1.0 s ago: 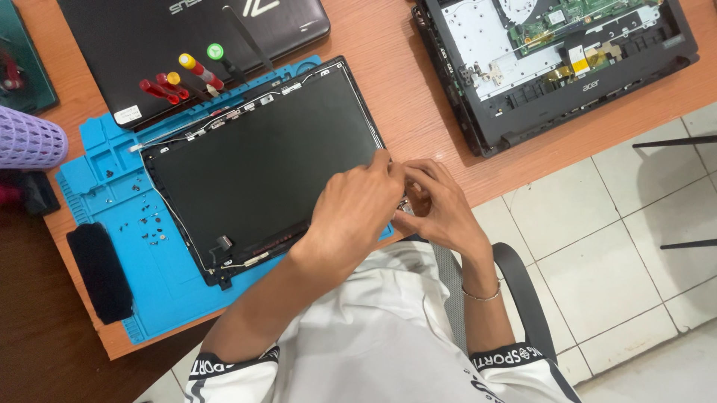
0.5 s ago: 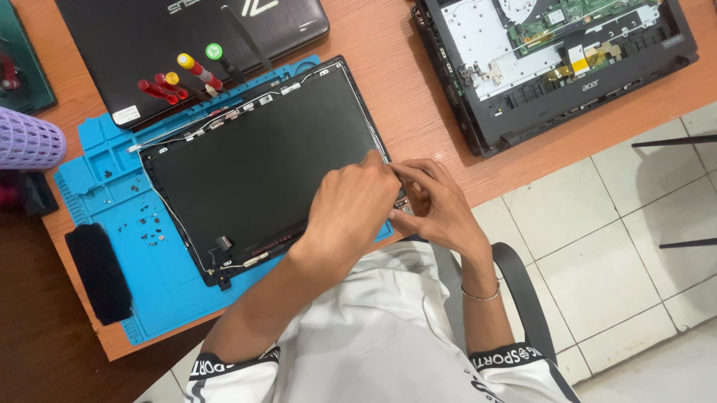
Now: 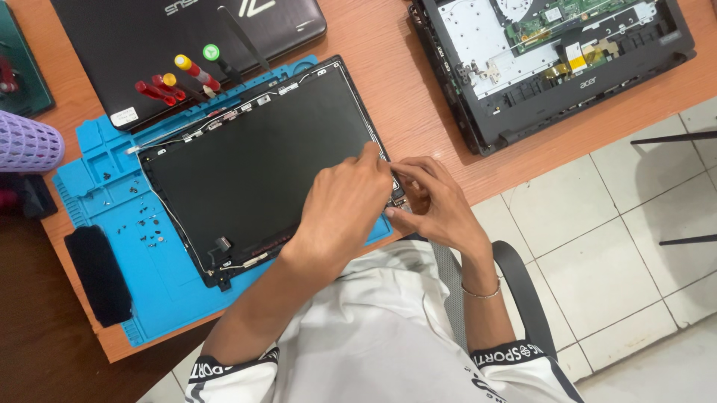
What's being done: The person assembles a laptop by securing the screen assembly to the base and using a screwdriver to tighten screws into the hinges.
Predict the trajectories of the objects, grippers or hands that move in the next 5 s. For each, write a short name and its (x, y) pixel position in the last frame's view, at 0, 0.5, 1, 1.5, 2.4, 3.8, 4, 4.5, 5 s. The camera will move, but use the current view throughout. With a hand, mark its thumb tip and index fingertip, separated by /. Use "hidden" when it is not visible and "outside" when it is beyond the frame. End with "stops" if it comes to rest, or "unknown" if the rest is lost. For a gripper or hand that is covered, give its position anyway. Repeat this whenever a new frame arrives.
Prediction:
lime-green precision screwdriver: hidden (327, 194) (129, 276) (108, 310) (109, 313) (164, 232) (154, 233) (148, 231) (152, 227)
black laptop screen assembly: (267, 170) (267, 170) (267, 170) (267, 170) (267, 170) (263, 183) (257, 183) (254, 180) (248, 179)
left hand: (361, 194)/(366, 181) (331, 198)/(314, 195) (122, 288)/(119, 285) (105, 324)/(101, 315) (105, 325)/(104, 319) (144, 253)/(164, 236) (136, 256)/(159, 234) (131, 251)/(154, 228) (131, 249)/(150, 228)
right hand: (387, 217)/(392, 167) (372, 215)/(370, 166) (222, 254)/(191, 218) (174, 287)/(140, 260) (170, 286)/(142, 267) (337, 151)/(344, 105) (337, 150)/(342, 100) (339, 153)/(343, 105) (340, 155)/(343, 105)

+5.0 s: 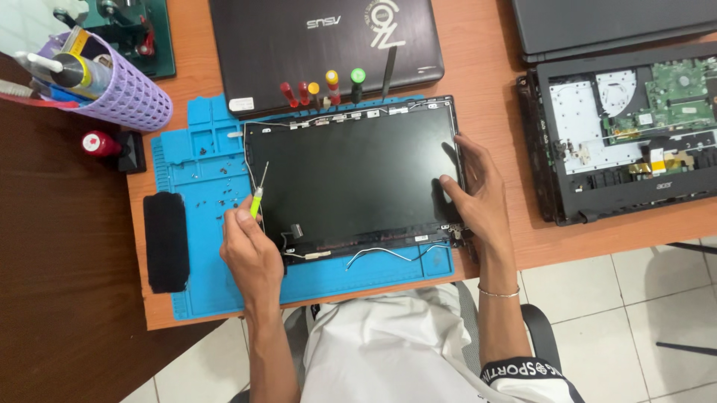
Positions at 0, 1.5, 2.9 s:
lime-green precision screwdriver: (258, 197) (472, 220) hidden
black laptop screen assembly: (355, 179) (378, 178) (378, 178)
left hand: (240, 211)/(252, 197) (476, 226)/(467, 217) (482, 234)/(495, 209)
right hand: (440, 180)/(456, 139) (472, 256)/(483, 207) (472, 252)/(480, 208)

